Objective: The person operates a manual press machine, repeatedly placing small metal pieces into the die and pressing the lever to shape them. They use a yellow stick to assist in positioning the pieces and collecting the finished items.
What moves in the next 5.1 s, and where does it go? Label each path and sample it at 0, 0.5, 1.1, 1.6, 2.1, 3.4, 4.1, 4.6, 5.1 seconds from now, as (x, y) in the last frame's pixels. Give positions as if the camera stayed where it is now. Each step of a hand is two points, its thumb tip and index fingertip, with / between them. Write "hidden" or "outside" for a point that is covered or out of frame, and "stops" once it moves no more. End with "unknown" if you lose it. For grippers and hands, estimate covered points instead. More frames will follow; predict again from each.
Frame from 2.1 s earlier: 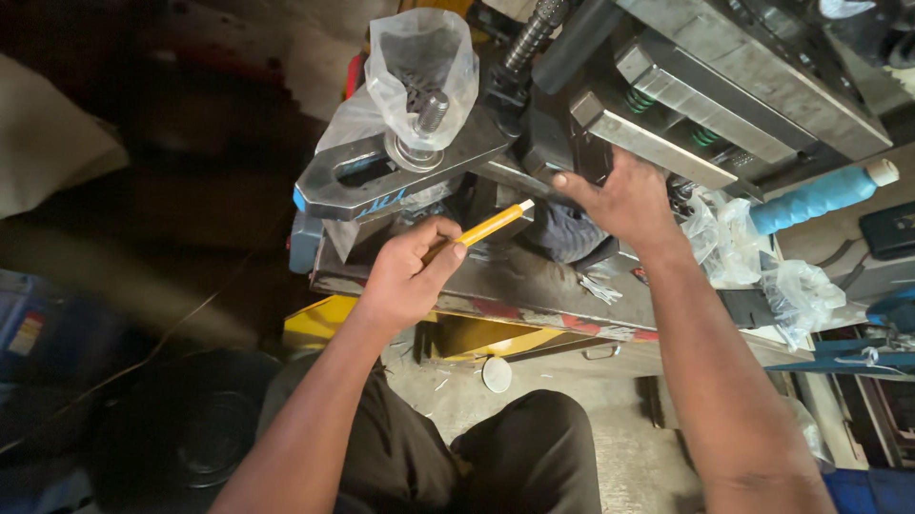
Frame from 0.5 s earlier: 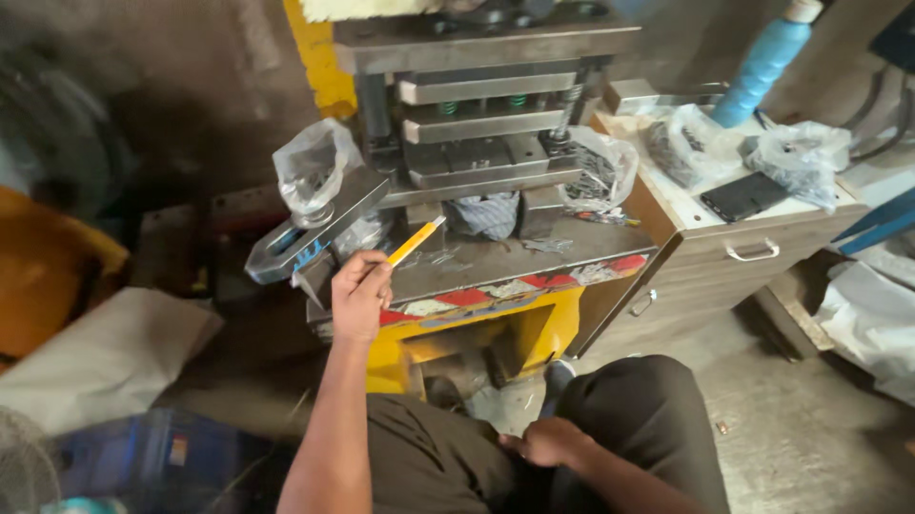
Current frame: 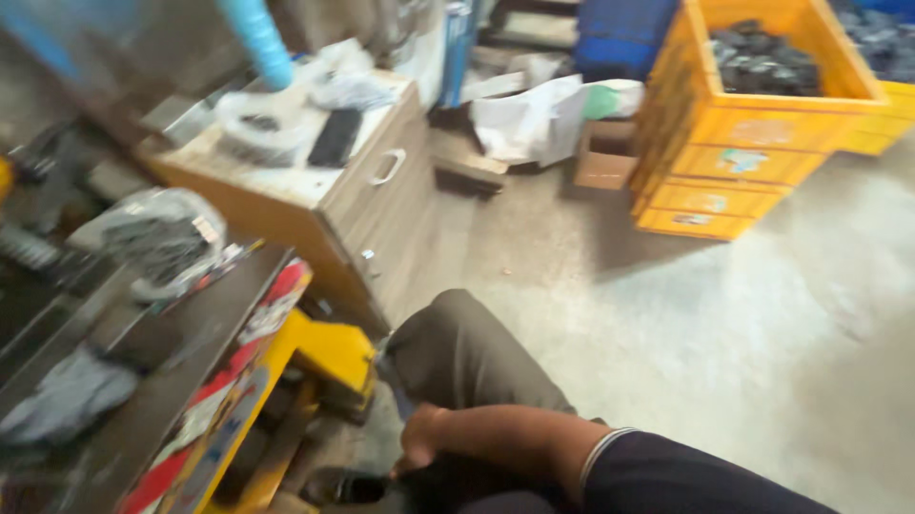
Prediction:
yellow stick with metal tip: hidden hidden (101, 464) outside outside outside outside (4, 499) (128, 453)
left hand: (55, 480)/(63, 468) (111, 429)/(108, 426) outside outside outside outside outside outside (129, 506)/(128, 507)
right hand: (391, 479)/(419, 456) (401, 495)/(429, 463) (435, 480)/(436, 462) (446, 487)/(434, 475) (443, 506)/(437, 494) (430, 498)/(428, 487) (427, 486)/(423, 479) (394, 429)/(390, 425) (39, 415)/outside

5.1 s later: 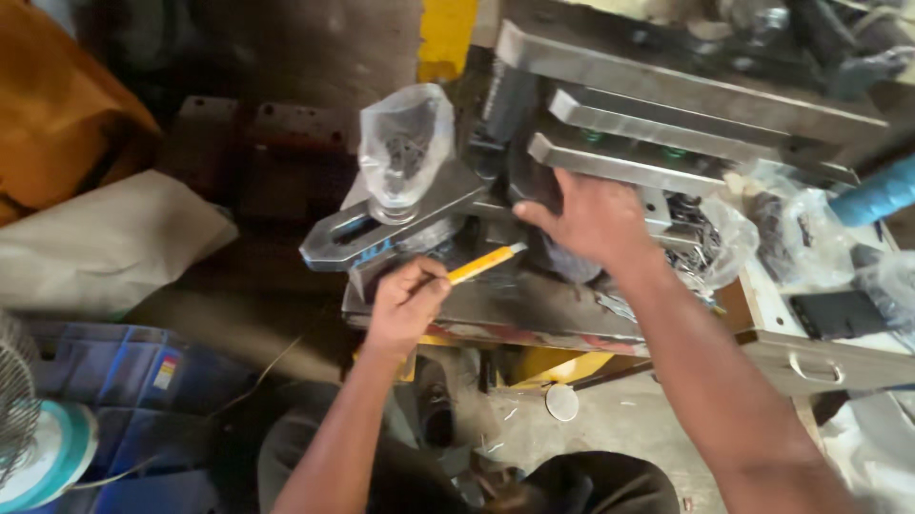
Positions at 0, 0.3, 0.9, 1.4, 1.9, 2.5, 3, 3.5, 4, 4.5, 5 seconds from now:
yellow stick with metal tip: (482, 264) (502, 270) (498, 269) (482, 271) (480, 269) (500, 266) (516, 243) (506, 254) (481, 265) (489, 268) (487, 274)
left hand: (447, 282)/(445, 282) (475, 289)/(474, 291) (474, 286)/(474, 286) (450, 292)/(448, 291) (446, 289)/(444, 289) (468, 289)/(465, 285) (498, 253)/(495, 255) (477, 277)/(472, 266) (449, 286)/(445, 285) (457, 290)/(455, 287) (453, 295)/(452, 294)
right hand: (513, 209)/(550, 145) (534, 205)/(539, 197) (507, 209)/(507, 182) (539, 228)/(571, 164) (524, 215)/(556, 158) (548, 224)/(562, 162) unknown

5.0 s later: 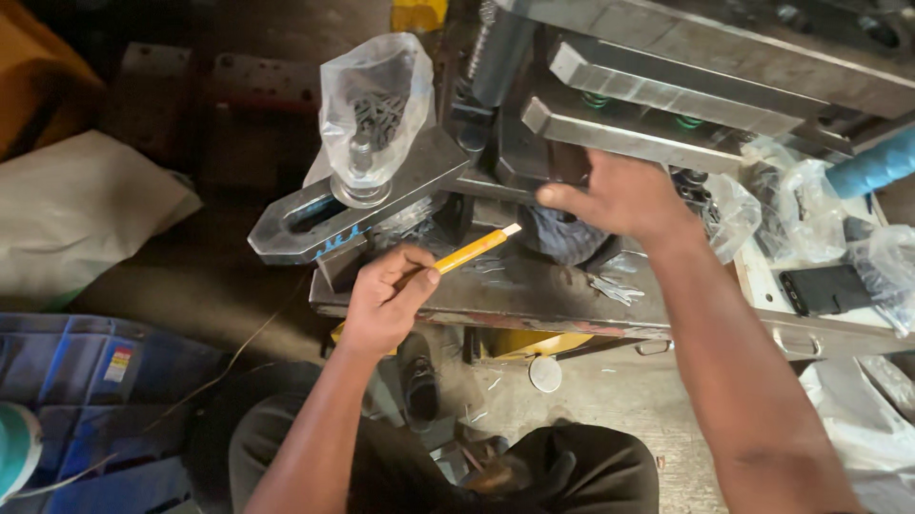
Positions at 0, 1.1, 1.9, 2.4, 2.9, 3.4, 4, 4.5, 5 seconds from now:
yellow stick with metal tip: (472, 251) (458, 237) (446, 231) (482, 224) (497, 228) stops
thin metal strip: hidden hidden (505, 302) (595, 154) hidden hidden hidden hidden hidden
left hand: (435, 275)/(434, 273) (422, 259)/(418, 253) (414, 260)/(421, 244) (449, 253)/(456, 237) (467, 258)/(474, 241) stops
right hand: (544, 196)/(572, 118) (545, 208)/(569, 164) (518, 308)/(526, 301) (585, 190)/(588, 163) (576, 155)/(597, 109) (603, 157)/(616, 118) (610, 114)/(617, 99) (612, 110)/(627, 93) (616, 111)/(630, 98)

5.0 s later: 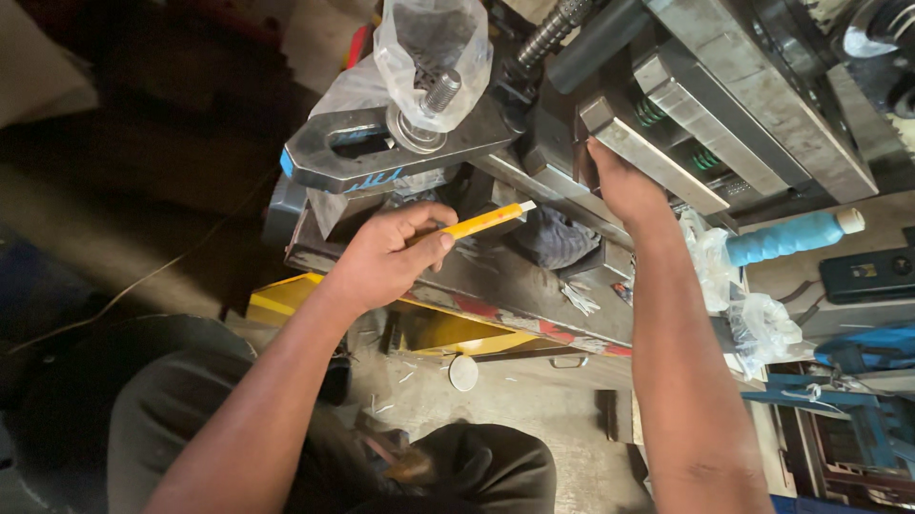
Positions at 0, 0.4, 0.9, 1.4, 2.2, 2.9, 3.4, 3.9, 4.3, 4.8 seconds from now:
yellow stick with metal tip: (483, 221) (477, 227) (462, 237) (457, 236) (359, 291) (358, 382) (519, 177) (524, 152) (497, 130) (508, 135)
left hand: (449, 244)/(458, 229) (444, 250)/(451, 237) (422, 260)/(431, 243) (416, 262)/(423, 243) (336, 335)/(342, 314) (331, 391)/(335, 378) (466, 199)/(471, 192) (497, 159)/(501, 150) (472, 131)/(476, 128) (493, 135)/(493, 132)
right hand: (595, 142)/(604, 135) (566, 178)/(594, 149) (535, 203)/(579, 147) (522, 201)/(582, 135) (454, 330)/(476, 304) (520, 206)/(586, 159) (520, 284)/(522, 289) (502, 287)/(509, 291) (506, 291)/(514, 293) (508, 292)/(516, 291)

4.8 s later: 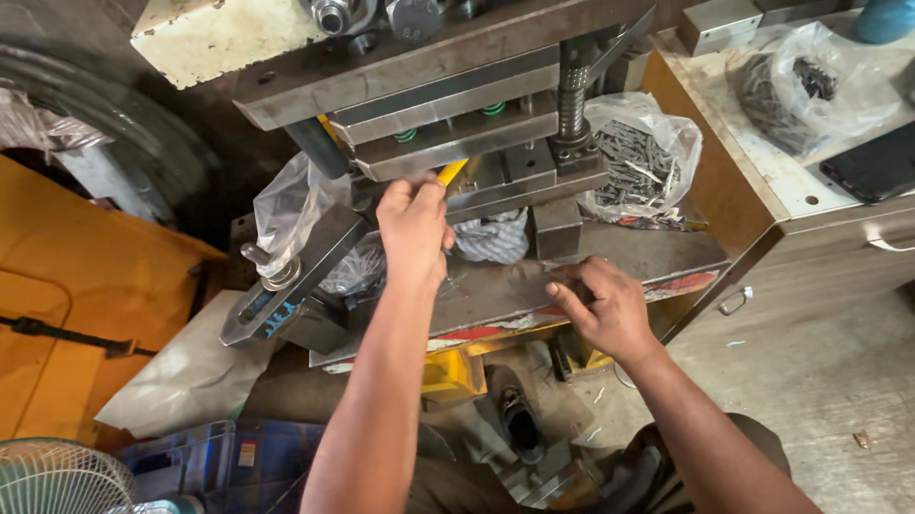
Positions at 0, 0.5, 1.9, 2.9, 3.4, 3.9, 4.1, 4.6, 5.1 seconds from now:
yellow stick with metal tip: (450, 173) (438, 214) (422, 271) (453, 193) (500, 429) (542, 423) (550, 423) (559, 427) (569, 429)
thin metal strip: hidden hidden (763, 193) (645, 174) (645, 174) hidden hidden hidden hidden
left hand: (438, 183)/(439, 180) (418, 256)/(417, 251) (390, 304)/(388, 296) (425, 231)/(420, 230) (492, 453)/(493, 439) (527, 437)/(530, 430) (536, 437)/(539, 432) (543, 440)/(549, 436) (552, 443)/(559, 435)
right hand: (551, 287)/(564, 280) (567, 279)/(574, 262) (774, 210)/(788, 211) (640, 217)/(638, 215) (625, 217)/(630, 214) (525, 196)/(541, 129) (552, 179)/(556, 157) (568, 168)/(568, 148) (546, 194)/(566, 116)

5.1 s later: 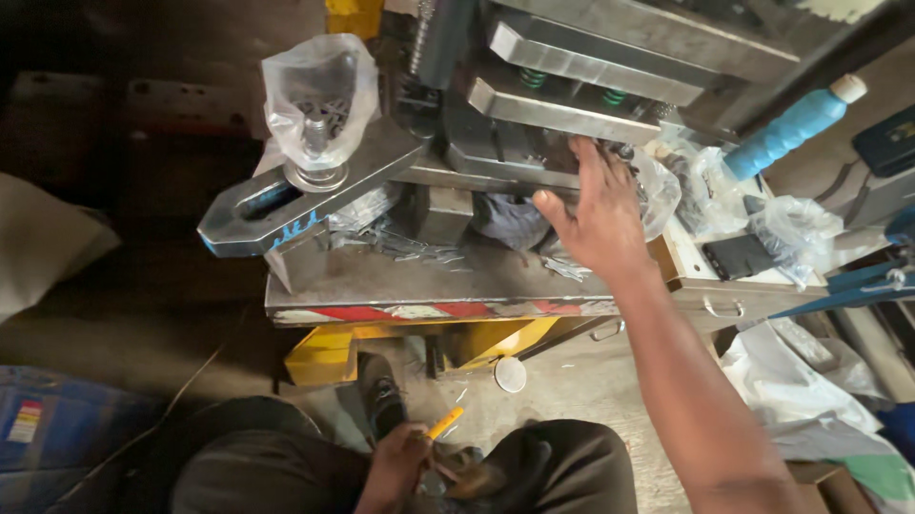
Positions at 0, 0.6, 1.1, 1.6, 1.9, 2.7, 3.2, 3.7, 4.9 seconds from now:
yellow stick with metal tip: (445, 424) (455, 424) (455, 424) (438, 427) (431, 430) (412, 430) (420, 430) (442, 425) (460, 428)
thin metal strip: hidden hidden hidden hidden hidden (537, 265) (573, 253) (565, 156) hidden
left hand: (426, 436)/(432, 430) (438, 442)/(441, 432) (439, 440)/(444, 432) (418, 444)/(423, 437) (412, 446)/(415, 440) (390, 449)/(394, 441) (405, 444)/(407, 436) (427, 436)/(430, 430) (445, 444)/(451, 444)
right hand: (539, 196)/(584, 134) (546, 153)/(570, 113) (533, 150)/(570, 107) (535, 165)/(556, 133) (589, 255)/(591, 245) (547, 270)/(554, 261) (578, 269)/(580, 265) (551, 180)/(567, 144) (544, 150)/(575, 110)

